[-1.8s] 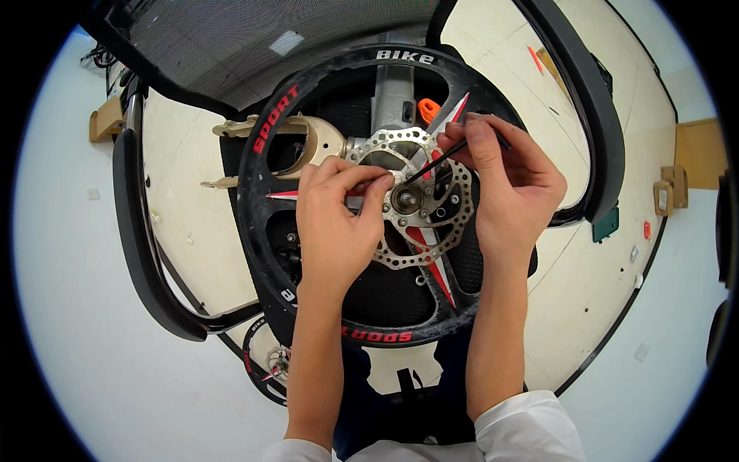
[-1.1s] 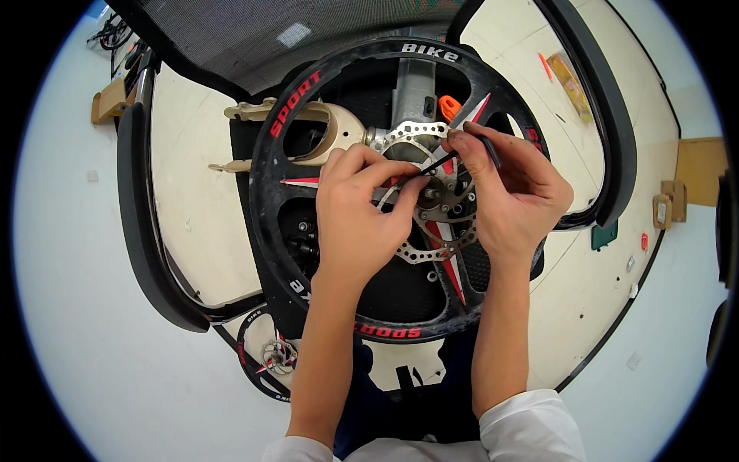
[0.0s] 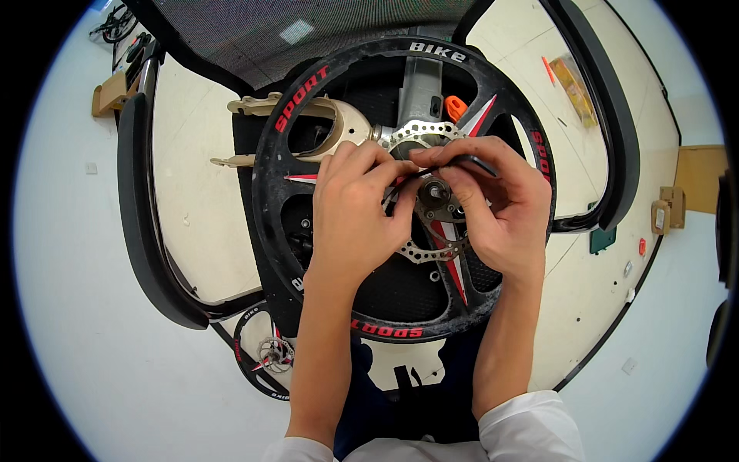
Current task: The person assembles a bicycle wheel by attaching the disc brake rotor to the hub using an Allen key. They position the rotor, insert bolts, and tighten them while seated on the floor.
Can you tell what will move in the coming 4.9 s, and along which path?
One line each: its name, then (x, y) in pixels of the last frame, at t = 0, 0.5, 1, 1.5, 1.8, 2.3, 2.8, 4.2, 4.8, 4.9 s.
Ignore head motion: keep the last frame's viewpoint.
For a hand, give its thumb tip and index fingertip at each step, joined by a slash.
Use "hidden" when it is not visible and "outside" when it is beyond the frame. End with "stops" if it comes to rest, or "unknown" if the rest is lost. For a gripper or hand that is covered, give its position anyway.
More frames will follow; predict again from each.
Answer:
black L-shaped Allen key: (456, 161) (452, 160) (452, 155) (453, 162) (445, 166) (425, 160) (462, 156) (462, 163) (462, 164) (475, 167)
left hand: (405, 185)/(404, 172) (412, 183)/(413, 167) (415, 185)/(414, 171) (419, 183)/(418, 169) (417, 185)/(416, 170) (416, 183)/(415, 167) (421, 182)/(422, 170) (434, 178)/(434, 164) (433, 181)/(437, 164) (426, 185)/(435, 166)
right hand: (450, 172)/(439, 149) (455, 165)/(456, 143) (439, 166)/(447, 149) (439, 169)/(445, 149) (435, 174)/(431, 155) (433, 173)/(432, 154) (443, 168)/(445, 148) (487, 144)/(474, 140) (494, 134)/(480, 135) (498, 139)/(484, 135)

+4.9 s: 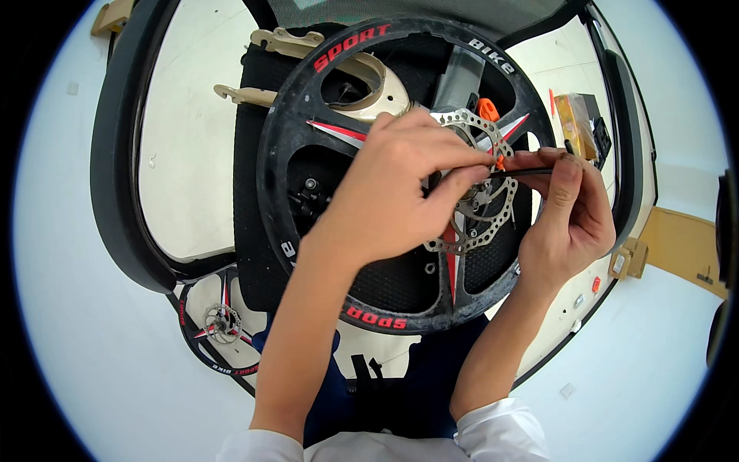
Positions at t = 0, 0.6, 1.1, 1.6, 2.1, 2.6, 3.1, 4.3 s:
black L-shaped Allen key: (522, 172) (499, 174) (499, 164) (501, 186) (500, 167) (496, 184) stops
left hand: (464, 175)/(479, 159) (446, 186)/(466, 170) (455, 184)/(468, 166) (460, 194)/(476, 177) (457, 183)/(473, 170) (462, 191)/(479, 174) (459, 189)/(481, 179) (459, 189)/(471, 177)
right hand: (556, 154)/(539, 146) (520, 156)/(516, 146) (494, 166)/(513, 142) (519, 169)/(523, 150) (522, 179)/(535, 177) (520, 160)/(532, 149) (517, 172)/(524, 154) (525, 170)/(541, 154)

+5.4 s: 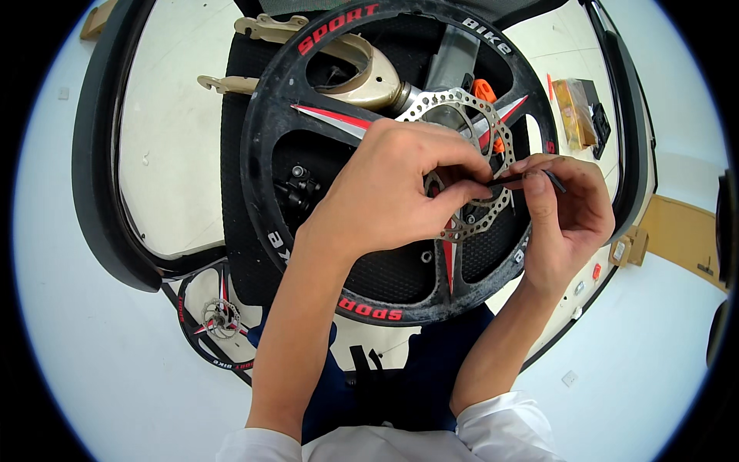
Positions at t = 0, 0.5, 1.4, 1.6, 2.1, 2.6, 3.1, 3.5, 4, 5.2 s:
black L-shaped Allen key: (513, 178) (499, 184) (502, 194) (504, 186) (502, 190) (507, 185) (506, 177) (509, 181) (514, 199) (532, 197)
left hand: (470, 195)/(479, 177) (469, 197)/(484, 179) (470, 201)/(487, 184) (469, 196)/(485, 180) (476, 198)/(493, 183) (468, 192)/(489, 181) (469, 186)/(485, 172) (462, 186)/(477, 179) (461, 191)/(482, 184) (488, 193)/(507, 181)
right hand: (518, 176)/(541, 162) (502, 186)/(522, 180) (522, 173)/(543, 159) (522, 173)/(547, 149) (526, 163)/(542, 154) (520, 182)/(537, 151) (518, 164)/(531, 143) (565, 188)/(502, 167) (539, 213)/(517, 183) (552, 196)/(534, 184)

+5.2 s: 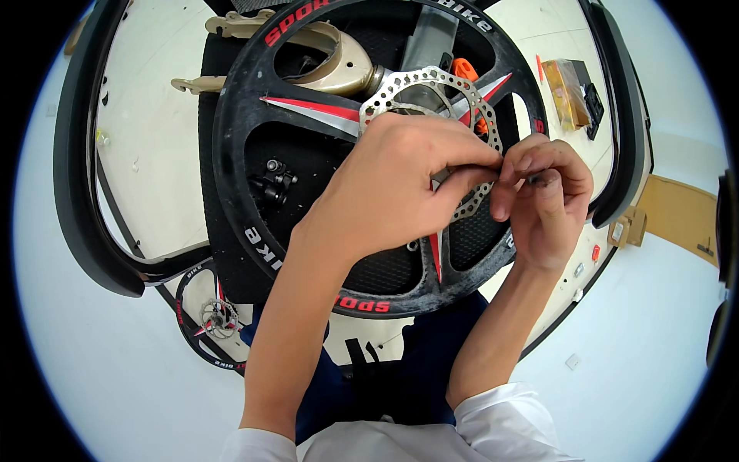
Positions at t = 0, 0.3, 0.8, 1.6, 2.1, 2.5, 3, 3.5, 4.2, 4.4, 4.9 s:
black L-shaped Allen key: (515, 178) (517, 184) (510, 174) (517, 182) (523, 168) (524, 166) (518, 171) (511, 182) (524, 180) (483, 161) (461, 158)
left hand: (469, 175)/(488, 162) (468, 179)/(489, 168) (465, 182)/(488, 170) (477, 193)/(492, 185) (480, 179)/(498, 169) (480, 182)/(509, 164) (477, 175)/(498, 165) (471, 184)/(497, 170) (385, 137)/(406, 111) (399, 143)/(429, 123) (414, 164)/(437, 143)
right hand: (536, 175)/(516, 163) (538, 171)/(525, 127) (532, 181)/(520, 134) (553, 168)/(550, 149) (545, 163)/(557, 163) (532, 157)/(541, 153) (541, 179)/(533, 150) (507, 199)/(522, 172) (549, 215)/(565, 194) (514, 186)/(533, 170) (471, 181)/(492, 150)

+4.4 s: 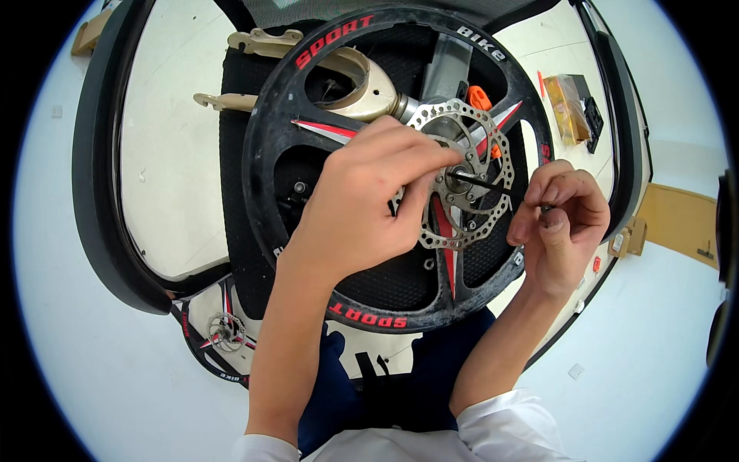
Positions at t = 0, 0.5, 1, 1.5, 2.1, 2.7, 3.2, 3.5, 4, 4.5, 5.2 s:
black L-shaped Allen key: (503, 191) (483, 187) (474, 179) (481, 173) (491, 185) (487, 192) (482, 191) (558, 165) (490, 179) (563, 151) (527, 133)
left hand: (425, 171)/(455, 154) (438, 190)/(460, 171) (447, 187)/(457, 168) (448, 185)/(444, 172) (452, 186)/(466, 170) (445, 198)/(469, 176) (436, 201)/(472, 177) (467, 196)/(491, 152) (418, 137)/(401, 99) (420, 136)/(406, 105) (460, 179)/(470, 158)
right hand: (531, 213)/(546, 198) (494, 210)/(513, 182) (481, 172)/(513, 150) (484, 179)/(491, 151) (514, 179)/(542, 169) (498, 184)/(513, 197) (497, 169)/(504, 207) (560, 176)/(561, 156) (496, 188)/(494, 179) (568, 148)/(552, 151) (555, 127)/(539, 120)

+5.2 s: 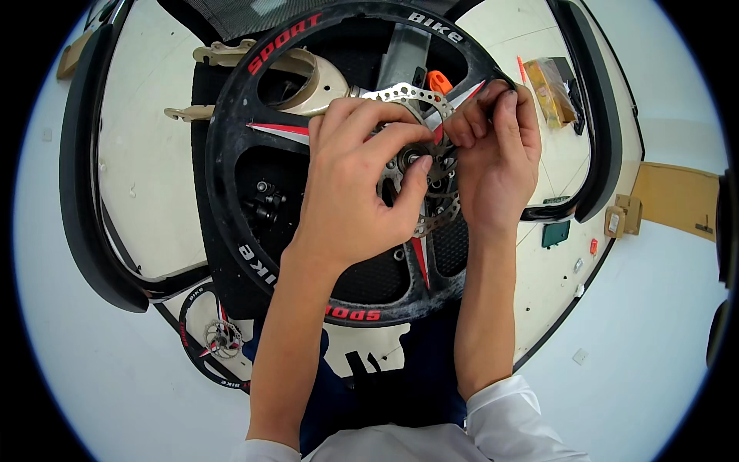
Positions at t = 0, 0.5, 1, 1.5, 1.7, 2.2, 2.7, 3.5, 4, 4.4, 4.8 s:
black L-shaped Allen key: (480, 106) (479, 147) (479, 153) (482, 151) (472, 150) (467, 149) (482, 140) (473, 168) (462, 154) stops
left hand: (416, 163)/(423, 139) (437, 171)/(441, 150) (441, 170)/(446, 157) (446, 174)/(450, 154) (444, 170)/(452, 155) (445, 163)/(453, 140) (444, 162)/(455, 148) (387, 131)/(399, 87) (386, 136)/(392, 101) (381, 130)/(383, 99) (377, 127)/(379, 95)
right hand: (512, 96)/(493, 91) (468, 147)/(470, 133) (466, 155)/(467, 128) (474, 164)/(484, 138) (467, 159)/(478, 138) (469, 155)/(487, 128) (475, 143)/(480, 113) (473, 169)/(478, 165) (477, 165)/(465, 157) (482, 163)/(460, 154) (480, 157)/(462, 153)

